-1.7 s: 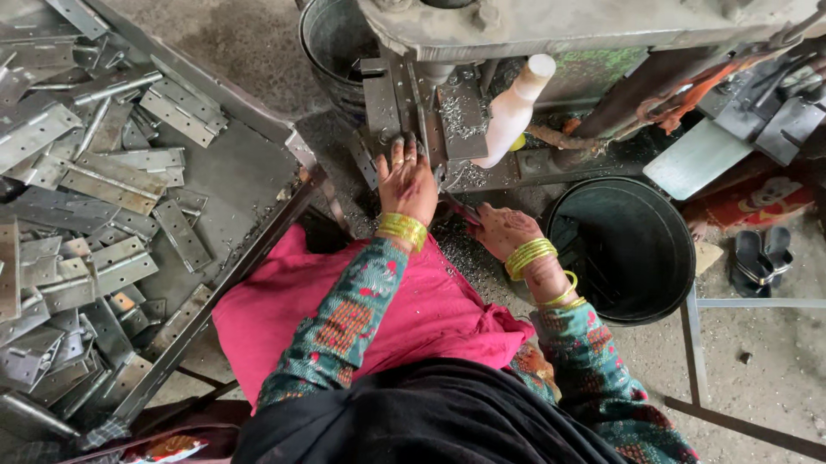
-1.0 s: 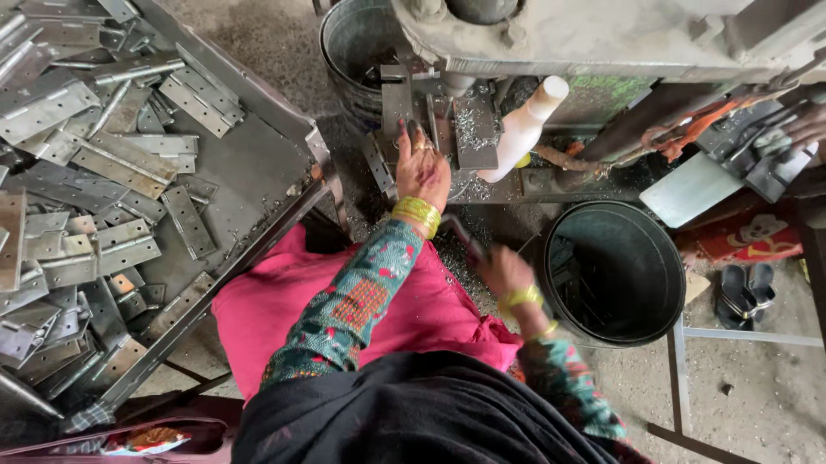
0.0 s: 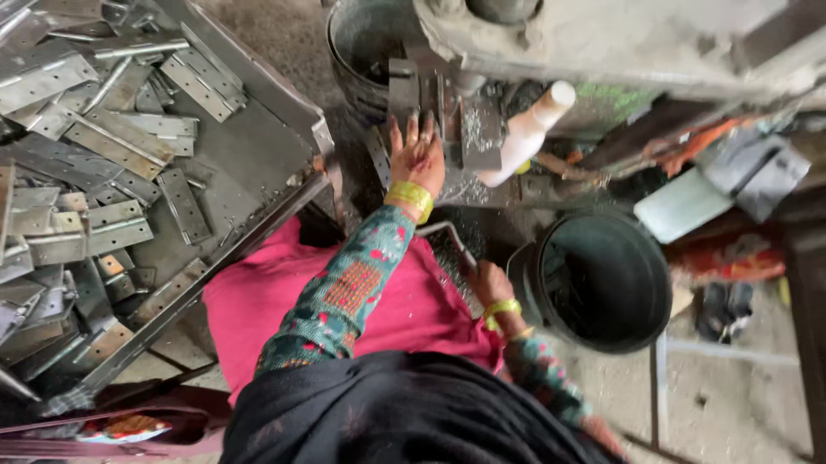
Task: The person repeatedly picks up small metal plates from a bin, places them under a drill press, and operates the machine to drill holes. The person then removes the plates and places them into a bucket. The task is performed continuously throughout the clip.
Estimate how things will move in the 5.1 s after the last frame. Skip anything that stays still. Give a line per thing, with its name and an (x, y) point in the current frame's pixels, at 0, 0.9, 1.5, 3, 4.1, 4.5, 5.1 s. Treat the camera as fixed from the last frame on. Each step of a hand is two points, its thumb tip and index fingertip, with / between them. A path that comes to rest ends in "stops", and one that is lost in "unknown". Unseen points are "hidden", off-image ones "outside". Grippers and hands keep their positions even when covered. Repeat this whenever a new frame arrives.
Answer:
drill press lever handle: (463, 253) (473, 250) (482, 239) (468, 244) (468, 239) (463, 248) (462, 245)
steel hinge plate: (430, 106) (434, 84) (427, 165) (431, 129) (433, 125) (429, 130) (426, 116)
left hand: (438, 150)/(438, 134) (434, 118)/(427, 107) (437, 203)/(445, 186) (441, 165)/(434, 137) (441, 173)/(434, 153) (436, 172)/(432, 153) (431, 156)/(428, 140)
right hand: (467, 271)/(478, 274) (474, 260)/(486, 262) (496, 221)/(514, 212) (468, 261)/(482, 263) stops

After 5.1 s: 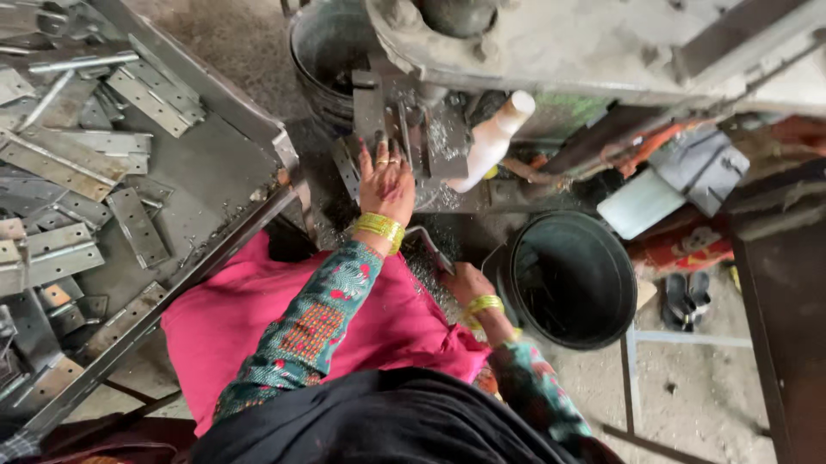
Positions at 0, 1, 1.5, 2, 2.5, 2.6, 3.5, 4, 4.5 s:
drill press lever handle: (438, 258) (441, 253) (448, 253) (440, 238) (442, 231) (441, 227) (446, 229) (448, 233) (445, 249)
steel hinge plate: (398, 131) (395, 94) hidden hidden hidden hidden hidden hidden hidden
grey steel hinge plate: (137, 227) (137, 227) (137, 227) (150, 189) (274, 186) (315, 180) (405, 150) (402, 125) (404, 127)
left hand: (404, 172)/(401, 156) (401, 124)/(395, 110) (160, 235)/(147, 230) (179, 208)/(159, 215) (264, 199)/(263, 188) (308, 192)/(302, 185) (412, 196)/(408, 180) (414, 170)/(405, 150) (412, 167)/(406, 151)
right hand: (441, 271)/(454, 273) (448, 266)/(454, 270) (455, 217)/(477, 215) (442, 212)/(459, 212) (453, 220)/(464, 214) (459, 219)/(470, 214) (455, 225)/(468, 218) (464, 232)/(476, 215) (454, 263)/(469, 267)

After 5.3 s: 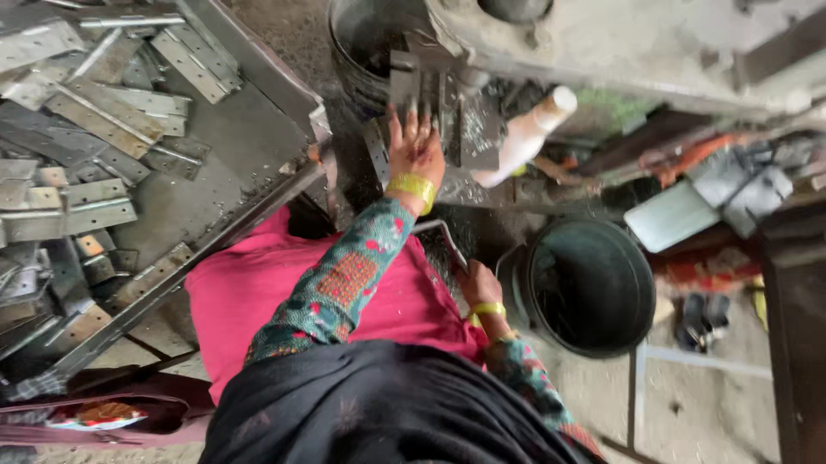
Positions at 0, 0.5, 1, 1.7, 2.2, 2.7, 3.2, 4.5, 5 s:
drill press lever handle: (456, 253) (466, 238) (461, 235) (444, 239) (449, 242) (453, 233) (481, 216) (471, 238) (470, 243)
grey steel hinge plate: (426, 101) (431, 76) (428, 66) (393, 100) (395, 87) (417, 167) (429, 142) (440, 127) (442, 110)
left hand: (439, 139)/(434, 122) (439, 109)/(429, 94) (437, 112)/(426, 95) (407, 146)/(406, 122) (401, 137)/(408, 107) (410, 189)/(424, 165) (436, 168)/(437, 150) (441, 157)/(437, 141) (446, 146)/(441, 128)
right hand: (456, 265)/(469, 269) (461, 260)/(475, 262) (461, 255)/(474, 263) (456, 264)/(462, 274) (453, 261)/(468, 261) (473, 225)/(489, 211) (501, 204)/(510, 201) (476, 257)/(491, 263) (474, 259)/(486, 266)

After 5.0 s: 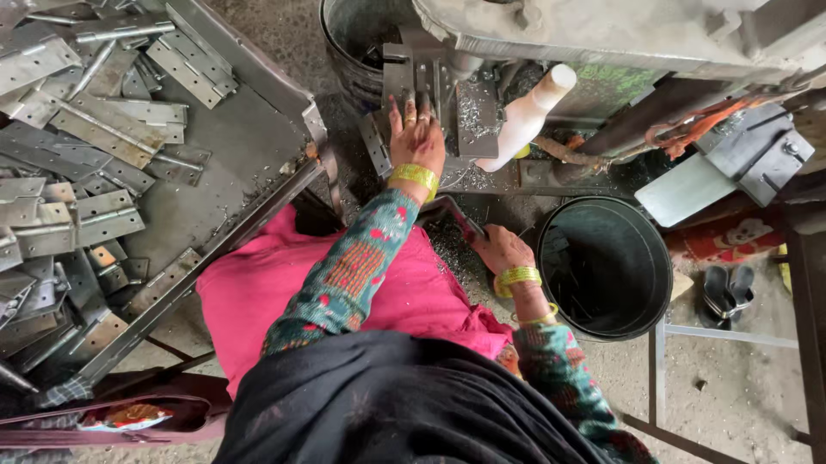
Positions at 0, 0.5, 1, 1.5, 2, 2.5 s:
drill press lever handle: (466, 226) (464, 223) (466, 229) (464, 244) (449, 224) (458, 229)
grey steel hinge plate: (427, 93) (420, 75) (426, 75) hidden hidden hidden
brownish steel hinge plate: (107, 130) (107, 130) (107, 130) (107, 130) (116, 128) (195, 149)
left hand: (434, 129)/(428, 111) (426, 117)/(417, 101) (433, 114)/(425, 99) (392, 172)/(388, 155) (96, 121)/(90, 99) (185, 123)/(189, 127)
right hand: (471, 242)/(484, 248) (469, 241)/(486, 243) (470, 244)/(485, 250) (472, 258)/(489, 246) (467, 213)/(483, 210) (477, 221)/(495, 213)

